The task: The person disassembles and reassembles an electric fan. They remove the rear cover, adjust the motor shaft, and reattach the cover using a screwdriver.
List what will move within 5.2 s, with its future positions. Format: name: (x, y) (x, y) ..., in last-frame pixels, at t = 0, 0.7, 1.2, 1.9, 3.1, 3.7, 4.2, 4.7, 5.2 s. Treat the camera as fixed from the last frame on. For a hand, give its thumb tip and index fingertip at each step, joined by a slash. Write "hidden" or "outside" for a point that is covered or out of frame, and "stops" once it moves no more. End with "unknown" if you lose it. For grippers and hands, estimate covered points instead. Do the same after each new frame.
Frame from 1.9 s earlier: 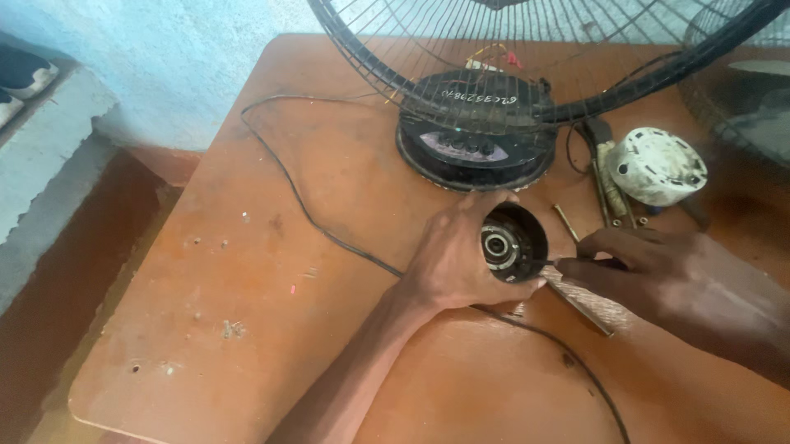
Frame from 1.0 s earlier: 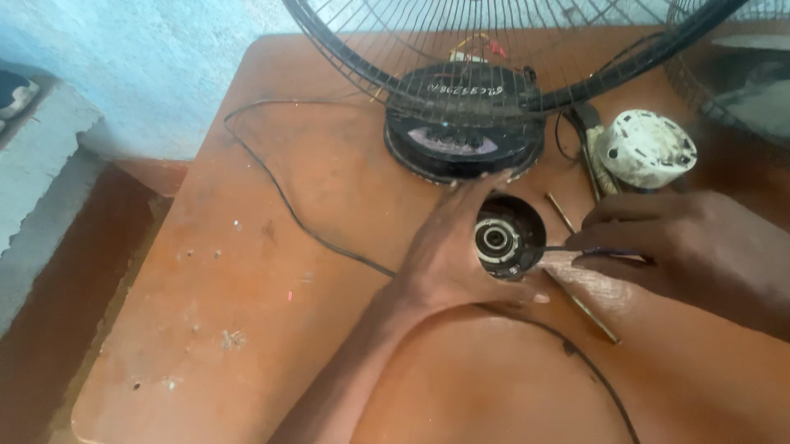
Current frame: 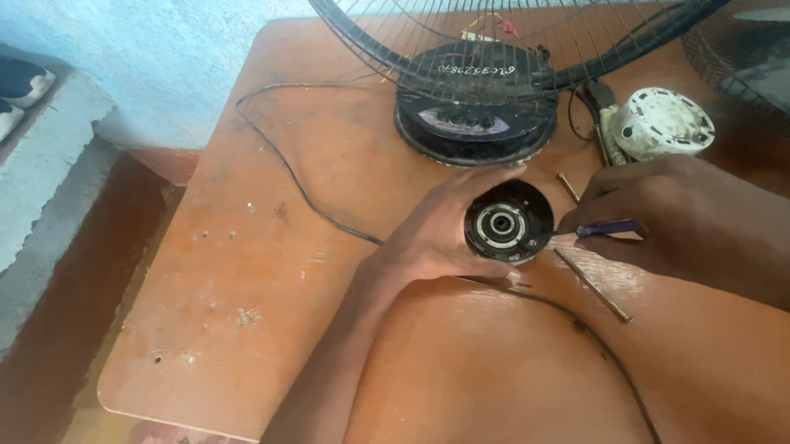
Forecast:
purple-handled screwdriver: (590, 229) (570, 231) (572, 240) (572, 239) (563, 203) (557, 190) (497, 210) (552, 207) (577, 187)
left hand: (512, 286)/(521, 163) (531, 284)/(519, 157) (503, 273)/(500, 148) (508, 266)/(503, 154) (513, 276)/(502, 165) (516, 275)/(503, 164) (518, 278)/(508, 203) (519, 280)/(503, 158) (518, 279)/(507, 159)
right hand: (584, 253)/(562, 226) (569, 253)/(562, 236) (562, 259)/(543, 234) (574, 255)/(554, 231) (562, 224)/(553, 197) (560, 209)/(544, 193) (508, 205)/(503, 202) (540, 225)/(527, 206) (573, 209)/(557, 186)

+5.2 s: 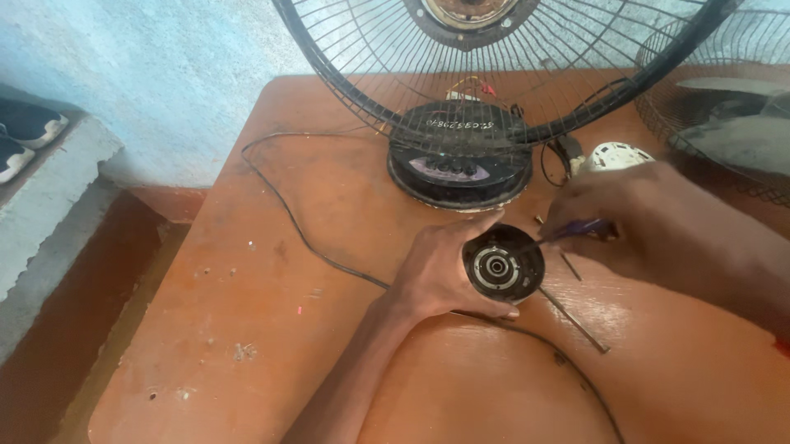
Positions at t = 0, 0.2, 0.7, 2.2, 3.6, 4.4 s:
black round motor cover: (504, 263) (503, 261) (506, 264) (507, 268) (489, 228) (489, 244)
purple-handled screwdriver: (562, 233) (542, 248) (528, 226) (487, 233) hidden (538, 298)
left hand: (511, 317)/(498, 205) (512, 318)/(500, 206) (513, 320)/(511, 213) (512, 317)/(488, 250) (508, 239)/(463, 163) (473, 219)/(472, 195)
right hand: (559, 253)/(544, 231) (538, 268)/(525, 251) (533, 241)/(514, 233) (498, 241)/(462, 216) (517, 220)/(515, 204) (509, 229)/(503, 218)

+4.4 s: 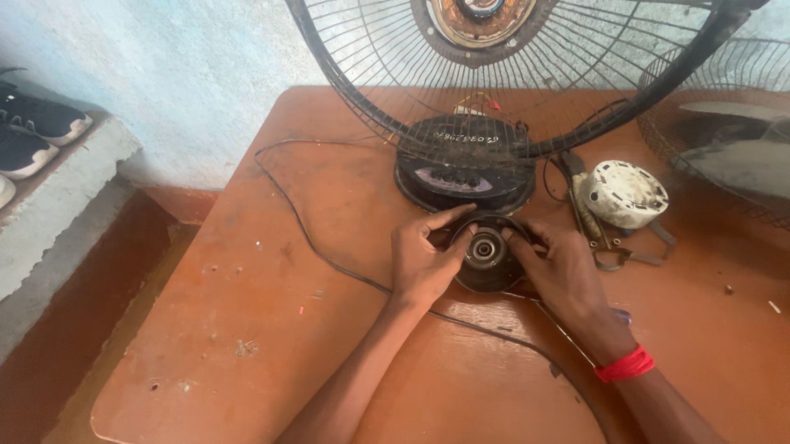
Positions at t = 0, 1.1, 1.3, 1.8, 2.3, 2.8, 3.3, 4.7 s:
left hand: (474, 227)/(474, 204) (464, 220)/(459, 194) (467, 222)/(462, 192) (465, 224)/(460, 193) (475, 240)/(474, 201) (476, 237)/(472, 202) (473, 233)/(467, 198) (462, 223)/(457, 194)
right hand: (508, 238)/(504, 228) (492, 253)/(503, 203) (496, 254)/(498, 233) (496, 258)/(493, 235) (497, 255)/(490, 233) (495, 256)/(487, 229) (497, 257)/(488, 245) (493, 259)/(486, 238)

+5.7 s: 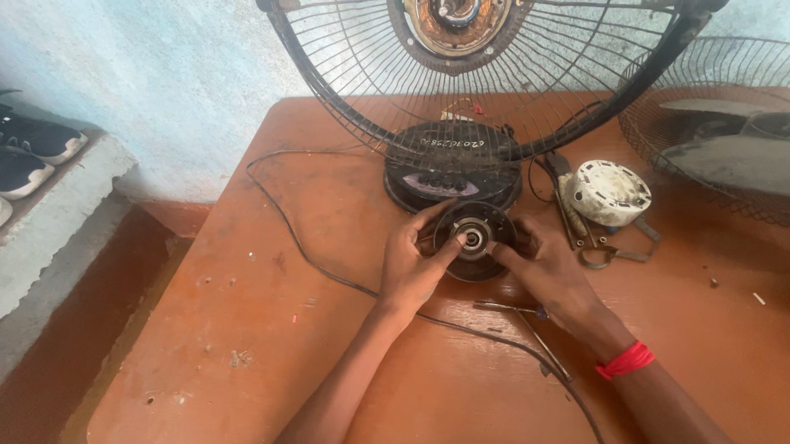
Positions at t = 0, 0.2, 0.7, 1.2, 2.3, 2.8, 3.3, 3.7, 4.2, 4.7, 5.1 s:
black round motor cover: (475, 241) (477, 240) (476, 246) (458, 245) (482, 233) (483, 234) (485, 229) (507, 209) (572, 175) (577, 135) (576, 130)
black table fan with wire guard: (454, 105) (454, 105) (454, 105) (454, 105) (454, 105) (454, 105) (454, 105) (454, 105) (454, 105) (467, 73) (464, 69)
left hand: (463, 237)/(456, 200) (465, 238)/(458, 202) (468, 244)/(460, 217) (437, 246)/(451, 225) (477, 242)/(453, 199) (475, 238)/(457, 200) (451, 226)/(448, 199) (478, 215)/(470, 181) (359, 130)/(324, 116) (347, 98)/(337, 101) (351, 114)/(333, 118)
right hand: (489, 248)/(491, 228) (493, 250)/(495, 225) (492, 251)/(494, 223) (480, 269)/(477, 220) (481, 287)/(514, 200) (481, 288)/(520, 194) (490, 277)/(527, 190) (496, 267)/(548, 167) (537, 217)/(629, 128) (545, 183)/(630, 74) (547, 177)/(619, 75)

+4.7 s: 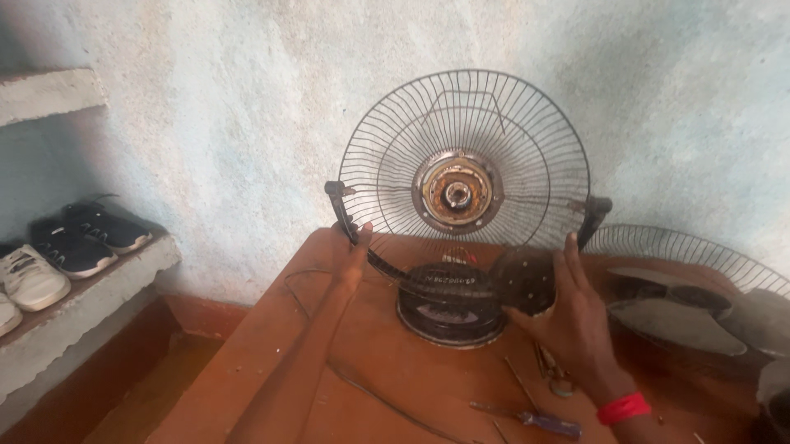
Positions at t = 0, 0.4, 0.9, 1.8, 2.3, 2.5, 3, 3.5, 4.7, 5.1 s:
black round motor cover: (525, 280) (525, 275) (518, 288) (462, 358) stops
small dark shaft spacer: hidden hidden hidden hidden hidden hidden hidden hidden (459, 198) (475, 207)
left hand: (369, 228)/(361, 227) (373, 242)/(358, 242) (398, 264)/(369, 253) (386, 247)/(326, 220) (448, 227)/(461, 162) (448, 223)/(462, 170) (448, 218)/(456, 172) (447, 221)/(455, 173) (454, 221)/(460, 171) (454, 219)/(455, 172)
right hand: (508, 309)/(557, 245) (510, 304)/(553, 242) (497, 316)/(554, 261) (461, 401)/(474, 314) (451, 205)/(465, 215) (448, 197)/(465, 211) (454, 203)/(467, 212) (454, 199)/(462, 216) (463, 195)/(457, 210) (477, 207)/(474, 226)

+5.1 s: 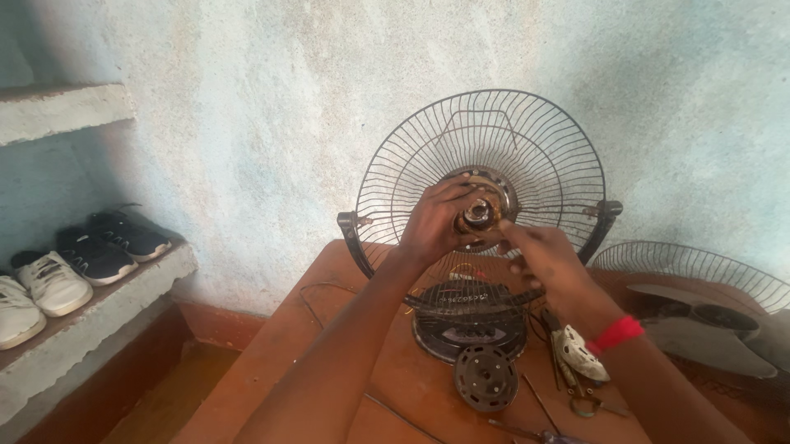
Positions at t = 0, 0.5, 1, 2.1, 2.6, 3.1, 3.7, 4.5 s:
small dark shaft spacer: (501, 227) (525, 288) (523, 357) (534, 371) (538, 376) stops
left hand: (479, 238)/(480, 192) (478, 242)/(484, 193) (480, 243)/(485, 194) (479, 237)/(482, 190) (478, 240)/(488, 192) (479, 238)/(485, 191) (477, 241)/(488, 192) (480, 208)/(488, 189)
right hand: (503, 227)/(499, 245) (524, 298)/(517, 294) (528, 356)/(524, 353) (540, 379)/(532, 371) (548, 383)/(534, 368) (551, 372)/(540, 363) (539, 336)/(541, 331) (502, 224)/(502, 222)

